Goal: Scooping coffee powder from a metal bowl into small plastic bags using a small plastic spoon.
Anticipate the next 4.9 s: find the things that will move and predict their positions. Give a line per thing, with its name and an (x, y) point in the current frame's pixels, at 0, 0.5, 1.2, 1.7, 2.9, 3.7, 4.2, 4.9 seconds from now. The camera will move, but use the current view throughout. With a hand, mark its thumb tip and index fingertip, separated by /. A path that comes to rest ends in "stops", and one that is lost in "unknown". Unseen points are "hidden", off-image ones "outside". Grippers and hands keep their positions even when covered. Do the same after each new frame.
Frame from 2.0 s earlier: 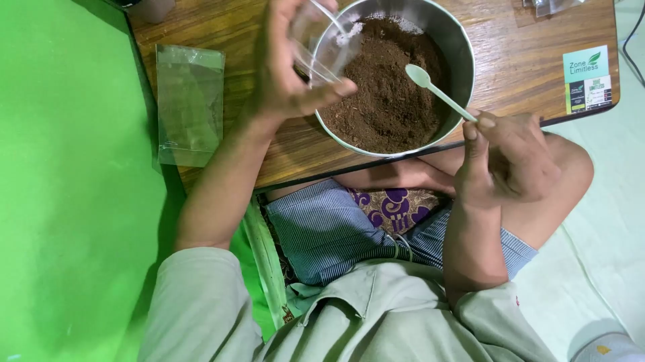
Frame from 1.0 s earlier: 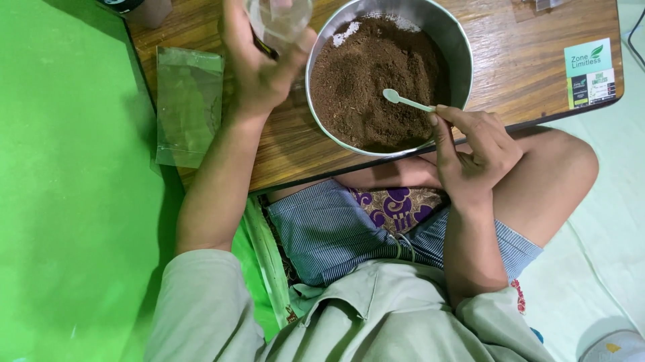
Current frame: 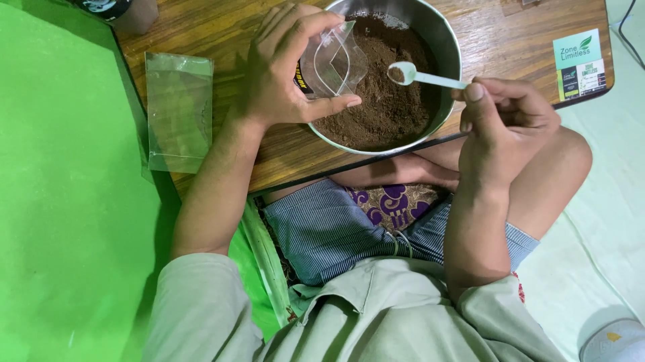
small pale green plastic spoon: (427, 78) (408, 82) (400, 91) (428, 74) (418, 90) (437, 76) (365, 85) (387, 91)
clear zip bag with black and yellow label: (326, 62) (328, 66) (332, 67) (330, 69) (272, 24) (341, 62) (339, 63) (263, 34)
left hand: (363, 94)/(342, 24) (367, 99)/(344, 26) (372, 95)/(349, 28) (371, 100)/(349, 32) (301, 38)/outside (380, 89)/(354, 20) (378, 88)/(345, 18) (288, 26)/outside
right hand: (475, 88)/(484, 83) (443, 115)/(447, 118) (429, 90)/(432, 82) (475, 75)/(488, 71) (446, 107)/(451, 97) (475, 81)/(486, 73) (400, 107)/(399, 104) (409, 106)/(408, 91)

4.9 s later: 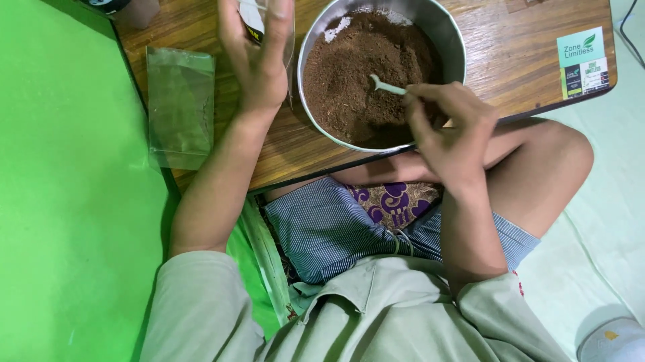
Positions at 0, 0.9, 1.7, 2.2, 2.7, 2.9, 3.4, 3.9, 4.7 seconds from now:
small pale green plastic spoon: (390, 87) (385, 71) (399, 92) (397, 100) (388, 101) (394, 101) (447, 83) (408, 80) (417, 89)
clear zip bag with black and yellow label: (264, 28) (340, 63) (263, 26) (276, 39) (275, 27) (284, 29) (337, 54) (341, 59) (347, 58)
left hand: (290, 20)/outside (386, 101)/(362, 17) (291, 31)/outside (262, 3)/(274, 0) (302, 34)/outside (309, 45)/outside (372, 81)/(352, 10) (381, 88)/(362, 12) (381, 86)/(361, 8)
right hand: (412, 103)/(411, 87) (421, 93)/(428, 87) (423, 107)/(427, 98) (418, 112)/(423, 103) (405, 114)/(411, 103) (422, 114)/(428, 107) (496, 102)/(508, 97) (448, 105)/(446, 112) (452, 94)/(461, 86)

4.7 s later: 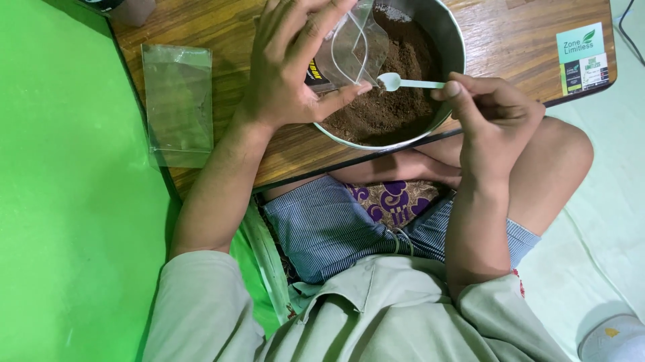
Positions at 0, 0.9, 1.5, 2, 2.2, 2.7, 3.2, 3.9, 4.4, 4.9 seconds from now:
small pale green plastic spoon: (412, 83) (424, 86) (410, 82) (419, 63) (373, 76) (373, 94) (417, 75) (419, 61) (386, 90) (436, 70)
left hand: (376, 81)/(353, 2) (371, 76)/(339, 1) (374, 74)/outside (376, 86)/(349, 4) (376, 88)/(347, 3) (376, 78)/outside (378, 81)/outside (378, 83)/(352, 1) (378, 82)/(354, 4) (375, 83)/(354, 10)
right hand: (448, 88)/(456, 79) (456, 102)/(466, 97) (441, 90)/(447, 80) (455, 78)/(471, 71) (411, 112)/(403, 108) (388, 105)/(386, 96) (449, 85)/(457, 77) (445, 88)/(455, 88) (410, 105)/(407, 94) (476, 83)/(487, 78)

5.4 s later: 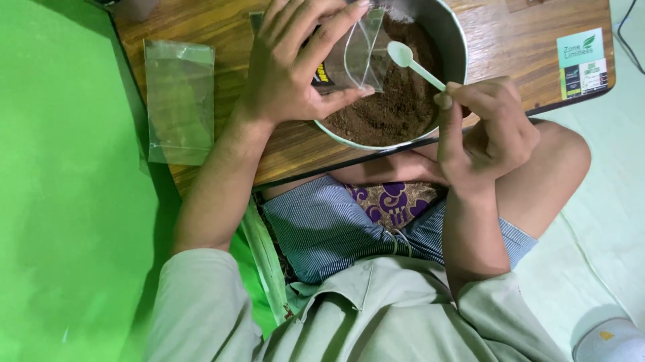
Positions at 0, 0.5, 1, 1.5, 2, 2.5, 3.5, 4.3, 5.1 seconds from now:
small pale green plastic spoon: (418, 68) (420, 73) (387, 88) (430, 77) (431, 64) (383, 89) (397, 66) (381, 85) (430, 72)
right hand: (445, 97)/(450, 91) (442, 99)/(448, 93) (405, 108)/(401, 94) (460, 99)/(470, 90) (453, 92)/(458, 87) (407, 103)/(403, 95) (426, 88)/(424, 80) (405, 97)/(400, 91) (459, 90)/(466, 82)

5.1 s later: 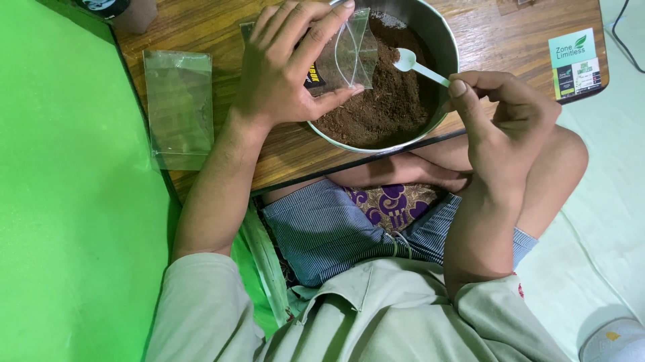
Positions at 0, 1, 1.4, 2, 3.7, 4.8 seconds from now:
small pale green plastic spoon: (422, 69) (371, 87) (374, 88) (400, 82) (401, 83) (378, 91)
clear zip bag with black and yellow label: (334, 55) (331, 49) (333, 50) (331, 50) (319, 41) (324, 58)
left hand: (370, 78)/(349, 8) (366, 68)/outside (367, 71)/outside (364, 73)/(335, 1) (350, 60)/outside (353, 78)/(346, 17)
right hand: (452, 86)/(458, 78) (396, 97)/(392, 90) (397, 97)/(392, 93) (426, 95)/(425, 85) (424, 99)/(421, 86) (401, 102)/(394, 93)

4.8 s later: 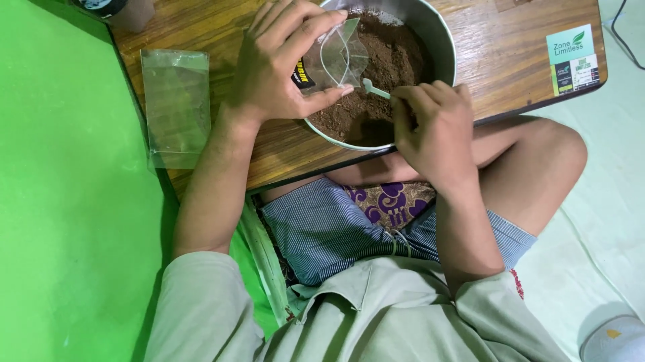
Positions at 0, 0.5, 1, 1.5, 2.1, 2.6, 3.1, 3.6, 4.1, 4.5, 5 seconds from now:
small pale green plastic spoon: (378, 92) (406, 85) (376, 73) (404, 100) (415, 110) (428, 114) (434, 105) (421, 107) (395, 109) (403, 103) (391, 96)
clear zip bag with black and yellow label: (324, 58) (324, 63) (322, 66) (245, 41) (264, 92) (231, 119) (236, 123) (263, 120) (293, 113) (292, 111) (300, 113)
left hand: (353, 78)/(346, 17) (356, 85)/(345, 25) (359, 89)/(345, 24) (244, 26)/outside (298, 119)/(262, 76) (211, 142)/(244, 72) (210, 149)/(238, 73) (307, 153)/(274, 98) (332, 142)/(288, 85) (333, 137)/(283, 85) (336, 136)/(281, 91)
right hand: (400, 102)/(393, 93) (434, 94)/(434, 86) (415, 98)/(406, 86) (432, 124)/(429, 114) (442, 128)/(440, 121) (454, 134)/(461, 129) (460, 124)/(464, 117) (450, 108)/(465, 106) (419, 110)/(428, 104) (429, 101)/(440, 99) (406, 102)/(411, 98)

